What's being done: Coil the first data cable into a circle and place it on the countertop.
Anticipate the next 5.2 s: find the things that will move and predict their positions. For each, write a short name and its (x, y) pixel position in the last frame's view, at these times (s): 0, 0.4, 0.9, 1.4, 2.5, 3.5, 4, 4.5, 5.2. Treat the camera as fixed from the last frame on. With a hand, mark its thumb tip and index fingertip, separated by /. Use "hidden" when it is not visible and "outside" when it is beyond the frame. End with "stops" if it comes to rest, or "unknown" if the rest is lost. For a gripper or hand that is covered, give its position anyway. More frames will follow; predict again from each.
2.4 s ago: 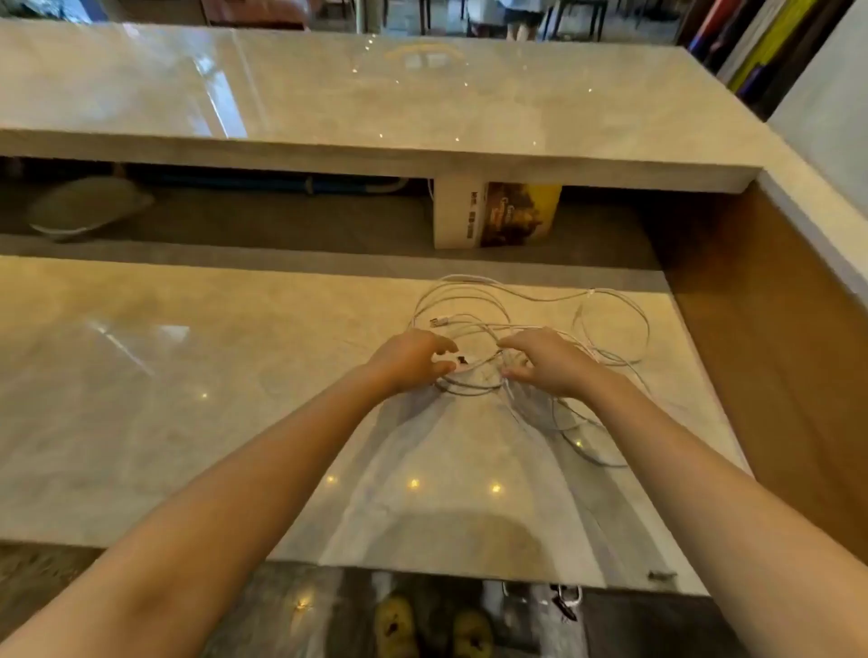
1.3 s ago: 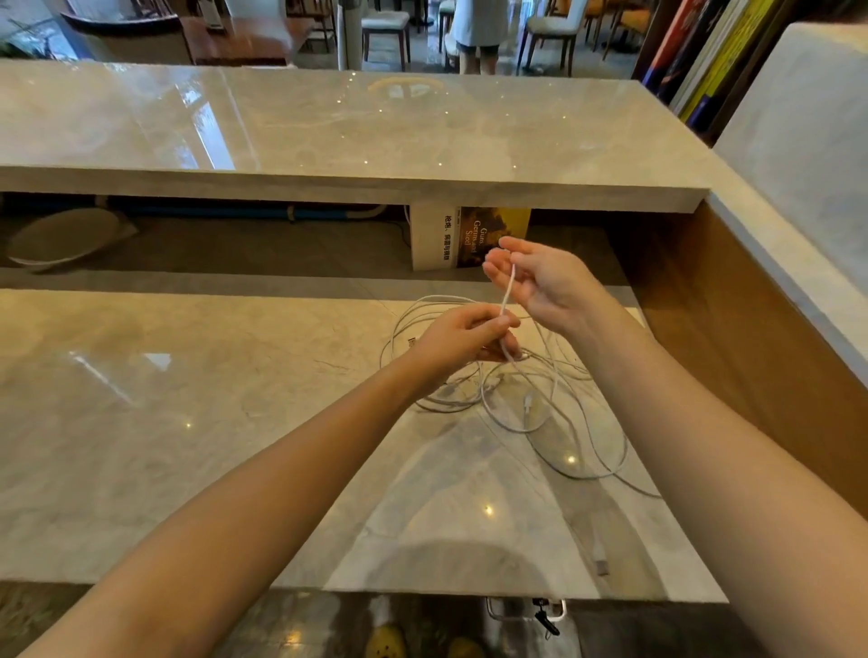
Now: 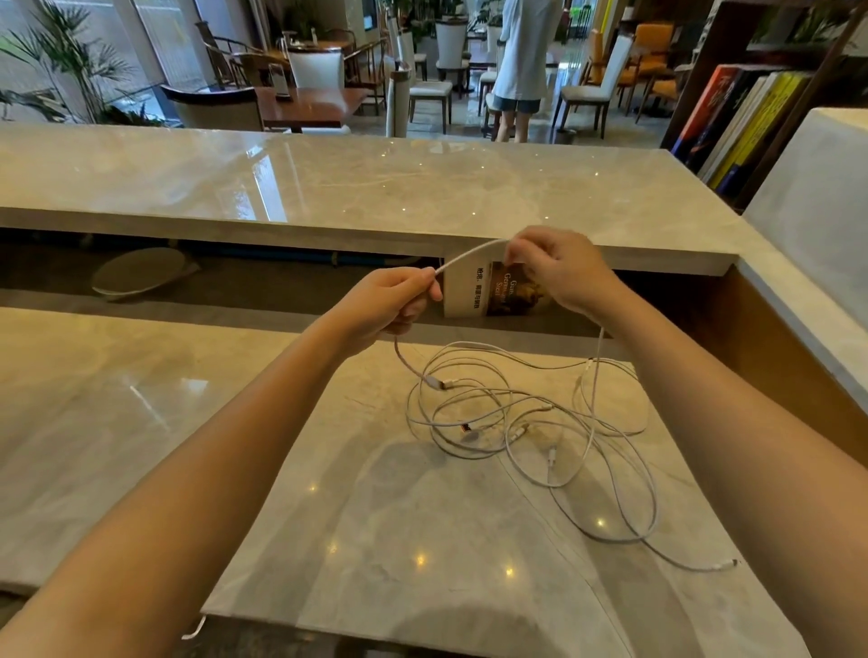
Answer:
white data cable: (495, 244) (512, 276) (466, 343) (477, 336) (419, 281) (453, 332) (430, 307) (431, 324) (452, 349)
left hand: (431, 274)/(441, 301) (396, 251)/(414, 262) (460, 307)/(479, 310) (452, 306)/(463, 332) (342, 251)/(353, 256) (422, 289)/(434, 307) (385, 284)/(391, 294) (435, 302)/(445, 322) (436, 306)/(443, 328)
right hand: (512, 239)/(502, 260) (544, 289)/(541, 315) (464, 356)/(476, 357) (493, 304)/(491, 325) (515, 355)/(498, 371) (466, 302)/(456, 330) (522, 311)/(509, 326) (437, 337)/(436, 330) (474, 321)/(466, 335)

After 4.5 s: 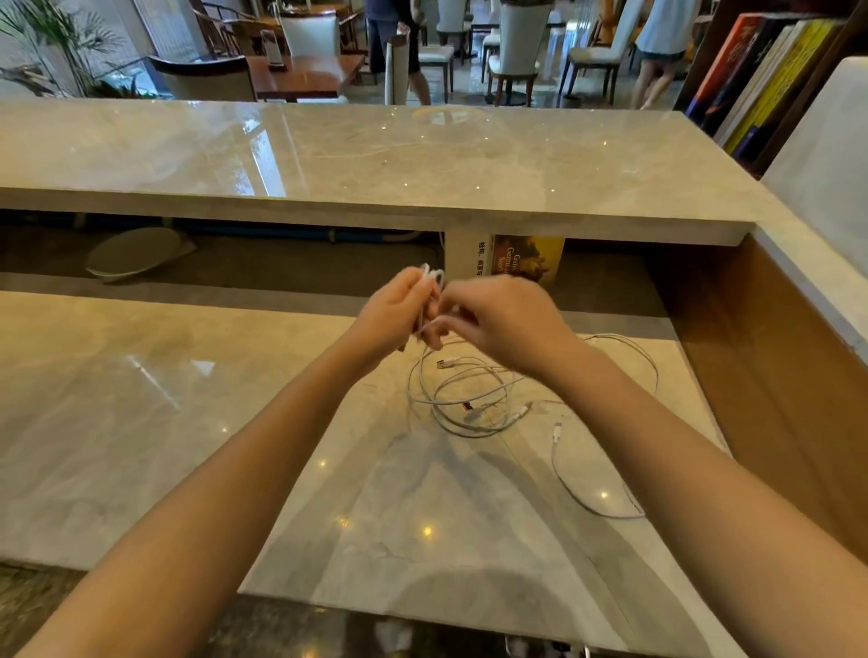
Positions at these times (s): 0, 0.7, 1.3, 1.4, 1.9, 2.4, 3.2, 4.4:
white data cable: (429, 301) (451, 326) (450, 340) (450, 343) (421, 330) (429, 340) (449, 332) (459, 340)
left hand: (432, 278)/(443, 298) (434, 282)/(440, 305) (437, 302)/(446, 328) (438, 306)/(444, 332) (402, 295)/(414, 315) (401, 309)/(416, 327) (411, 311)/(435, 315) (426, 350)/(431, 334)
right hand: (434, 314)/(434, 307) (473, 296)/(466, 312) (471, 315)/(451, 330) (468, 316)/(448, 332) (487, 340)/(476, 347) (454, 362)/(451, 375) (462, 354)/(456, 348) (484, 351)/(478, 361)

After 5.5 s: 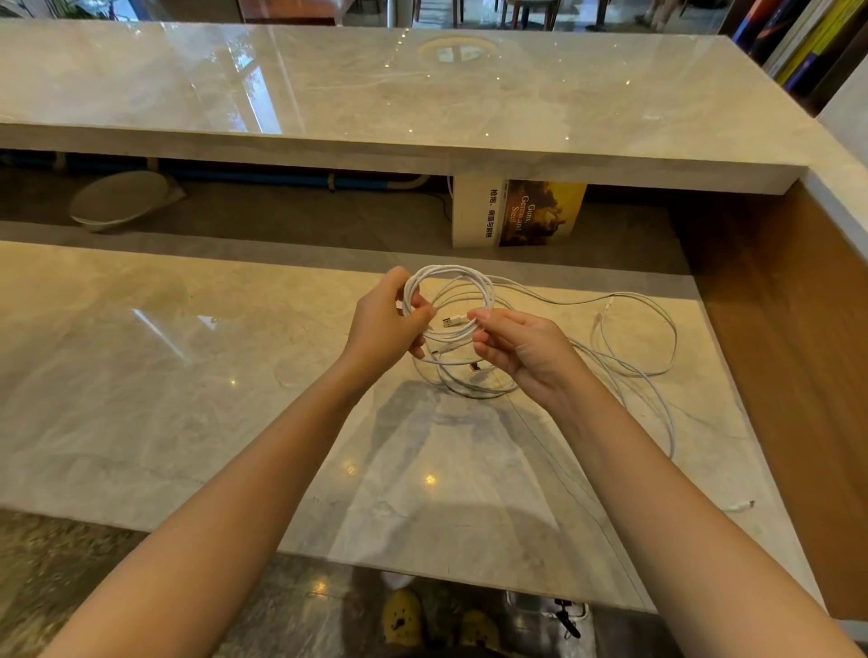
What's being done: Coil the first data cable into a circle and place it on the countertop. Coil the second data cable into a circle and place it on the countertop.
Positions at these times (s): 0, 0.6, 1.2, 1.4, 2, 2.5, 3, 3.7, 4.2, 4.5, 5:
white data cable: (449, 304) (440, 308) (449, 304) (459, 303) (477, 304) (454, 340) (398, 414) (397, 428) stops
light grey data cable: (604, 357) (604, 357) (604, 357) (604, 357) (604, 357) (604, 357) (604, 357) (604, 357) (604, 357) (617, 364) (593, 371)
left hand: (430, 302)/(424, 294) (424, 302)/(420, 289) (428, 303)/(424, 291) (434, 294)/(433, 296) (461, 304)/(467, 300) (442, 346)/(445, 333) (378, 420)/(380, 414) (371, 390)/(363, 375) (476, 367)/(467, 371) (495, 348)/(497, 338) (536, 402)/(542, 397)
right hand: (474, 314)/(464, 317) (465, 328)/(456, 323) (469, 326)/(466, 320) (479, 323)/(473, 317) (488, 329)/(474, 321) (480, 345)/(473, 345) (425, 414)/(436, 387) (444, 403)/(450, 363) (543, 367)/(552, 345) (583, 436)/(574, 436) (546, 399)/(546, 399)

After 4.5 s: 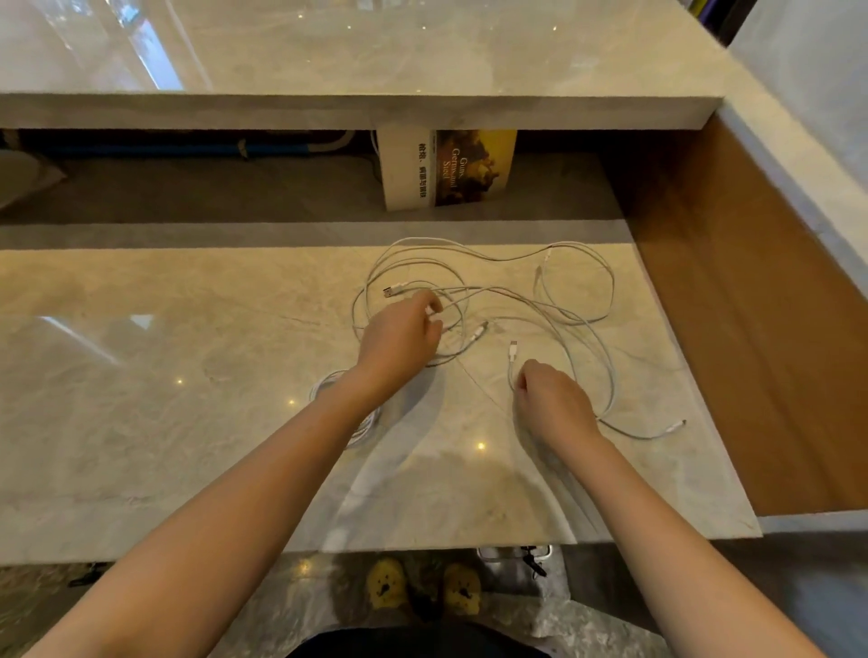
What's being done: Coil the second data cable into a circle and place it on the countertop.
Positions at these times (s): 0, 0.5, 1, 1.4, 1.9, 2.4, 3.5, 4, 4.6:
light grey data cable: (556, 315) (531, 324) (506, 228) (382, 71) (347, 186) (375, 187) (444, 170) (356, 188) (396, 225)
left hand: (437, 313)/(439, 302) (484, 362)/(490, 356) (370, 203)/(377, 204) (234, 92)/(240, 58) (219, 91)/(243, 98) (370, 222)/(395, 251) (352, 144)/(373, 154) (310, 86)/(336, 56) (359, 169)/(381, 207)
right hand: (533, 389)/(525, 390) (493, 358)/(493, 358) (539, 269)/(531, 286) (456, 188)/(437, 188) (426, 222)/(440, 235) (416, 160)/(404, 154) (481, 126)/(464, 171) (396, 285)/(382, 307) (469, 129)/(473, 169)

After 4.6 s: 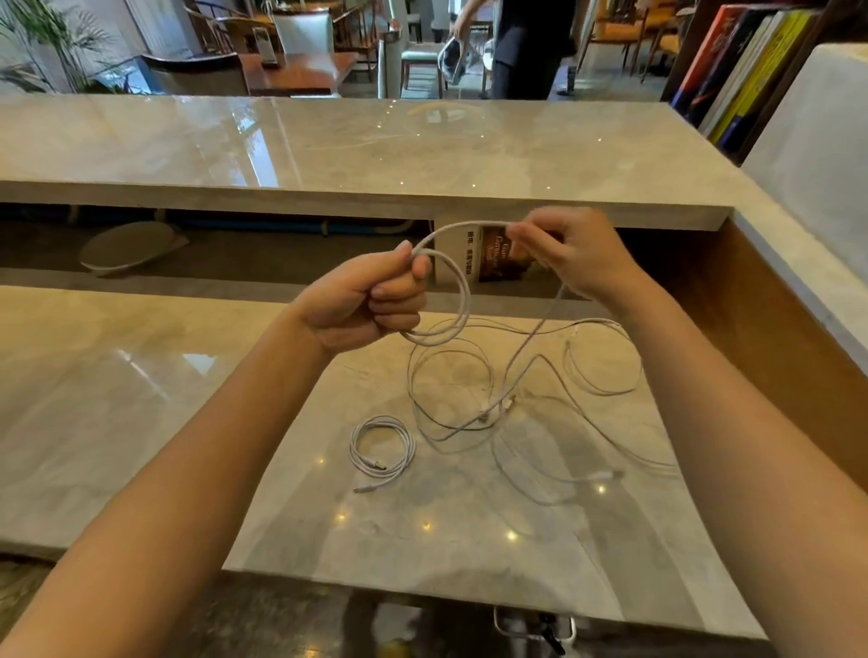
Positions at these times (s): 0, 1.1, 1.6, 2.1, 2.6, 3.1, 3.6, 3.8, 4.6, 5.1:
light grey data cable: (445, 285) (447, 277) (451, 283) (454, 282) (444, 288) (408, 286) (344, 263) (365, 271) (381, 296) (327, 308)
left hand: (422, 249)/(435, 276) (446, 265)/(454, 293) (431, 252)/(439, 271) (427, 261)/(448, 282) (408, 253)/(428, 278) (372, 240)/(382, 270) (294, 235)/(315, 250) (307, 254)/(331, 269) (347, 272)/(372, 289) (293, 287)/(313, 298)
right hand: (505, 226)/(507, 254) (455, 263)/(453, 257) (465, 256)/(447, 285) (462, 237)/(463, 280) (447, 263)/(448, 302) (443, 238)/(430, 278) (411, 320)/(414, 320) (391, 300)/(380, 312) (378, 301)/(376, 316) (403, 341)/(393, 352)

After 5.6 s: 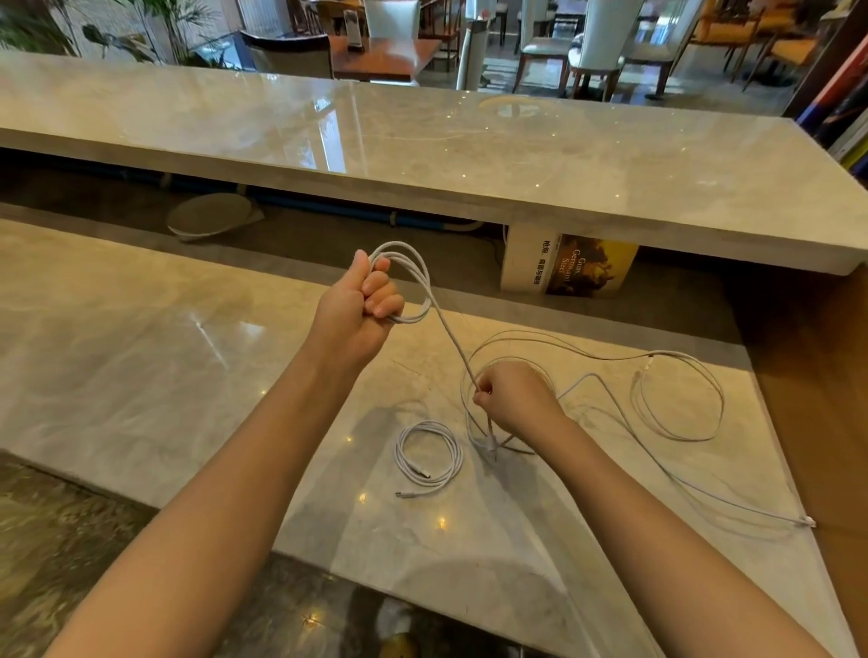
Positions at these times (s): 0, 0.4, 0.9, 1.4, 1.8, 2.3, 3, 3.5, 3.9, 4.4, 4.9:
light grey data cable: (403, 284) (437, 284) (455, 281) (451, 292) (469, 304) (451, 314) (443, 331) (449, 344) (445, 351) (444, 343) (459, 336)
left hand: (359, 256)/(385, 263) (397, 253)/(420, 267) (420, 263)/(442, 279) (418, 277)/(439, 285) (444, 292)/(459, 294) (429, 302)/(441, 306) (441, 315)/(444, 318) (457, 319)/(467, 304) (431, 309)/(456, 314) (431, 300)/(443, 318) (452, 295)/(448, 304)
right hand: (474, 393)/(483, 412) (444, 333)/(440, 341) (458, 309)/(460, 295) (458, 307)/(449, 300) (484, 311)/(475, 315) (455, 289)/(460, 288) (441, 304)/(441, 286) (455, 313)/(445, 339) (452, 325)/(443, 330) (454, 315)/(456, 320) (474, 302)/(469, 307)

